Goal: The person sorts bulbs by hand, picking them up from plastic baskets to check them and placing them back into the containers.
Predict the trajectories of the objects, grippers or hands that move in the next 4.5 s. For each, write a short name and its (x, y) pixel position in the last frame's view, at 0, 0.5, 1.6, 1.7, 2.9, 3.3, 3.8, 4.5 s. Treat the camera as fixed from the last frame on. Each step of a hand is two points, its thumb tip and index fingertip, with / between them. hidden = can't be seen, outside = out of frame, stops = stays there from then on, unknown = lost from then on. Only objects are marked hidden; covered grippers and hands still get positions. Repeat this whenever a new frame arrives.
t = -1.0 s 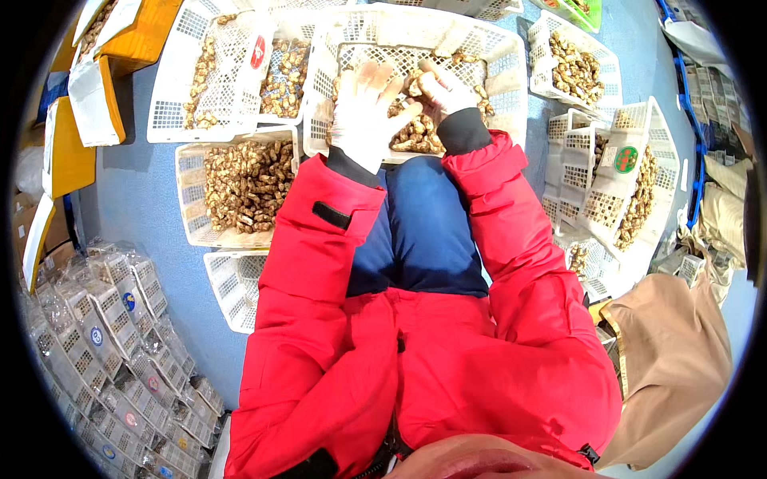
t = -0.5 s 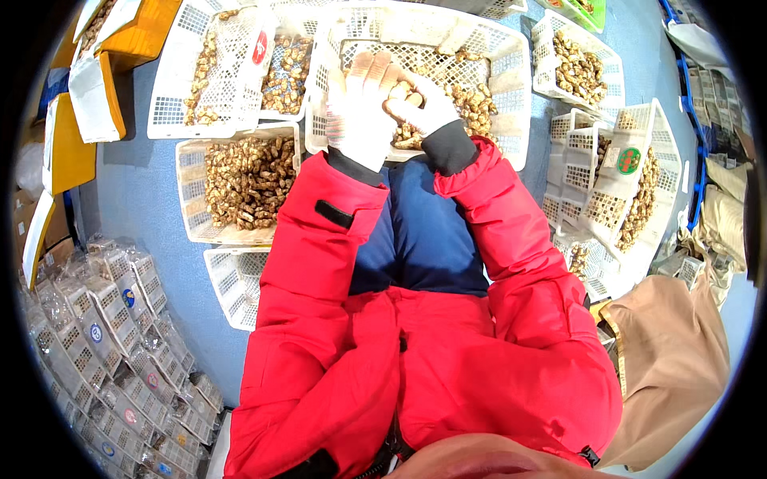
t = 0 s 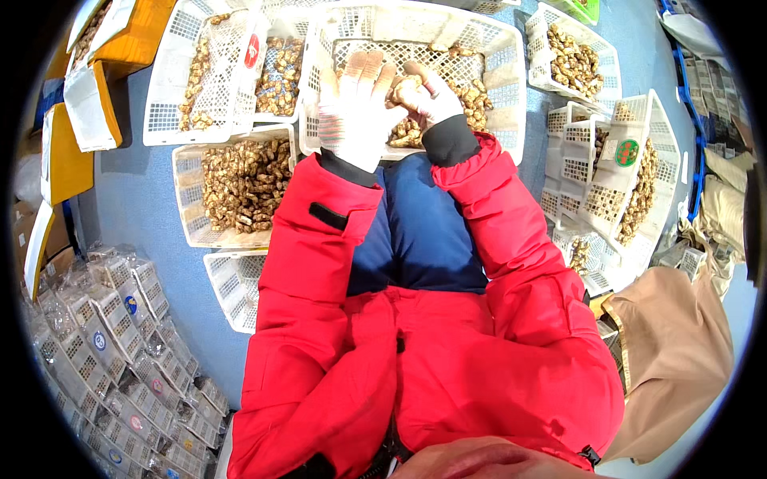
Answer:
left hand: (323, 74)/(365, 53) (313, 76)/(355, 53) (360, 84)/(380, 83) (362, 84)/(382, 84) (302, 96)/(324, 89) (288, 92)/(308, 89) (295, 91)/(313, 85) (303, 88)/(317, 89)
right hand: (401, 94)/(403, 68) (382, 103)/(388, 76) (420, 86)/(420, 55) (423, 89)/(418, 58) (361, 14)/(356, 7) (403, 102)/(398, 88) (424, 84)/(411, 71) (390, 112)/(383, 101)

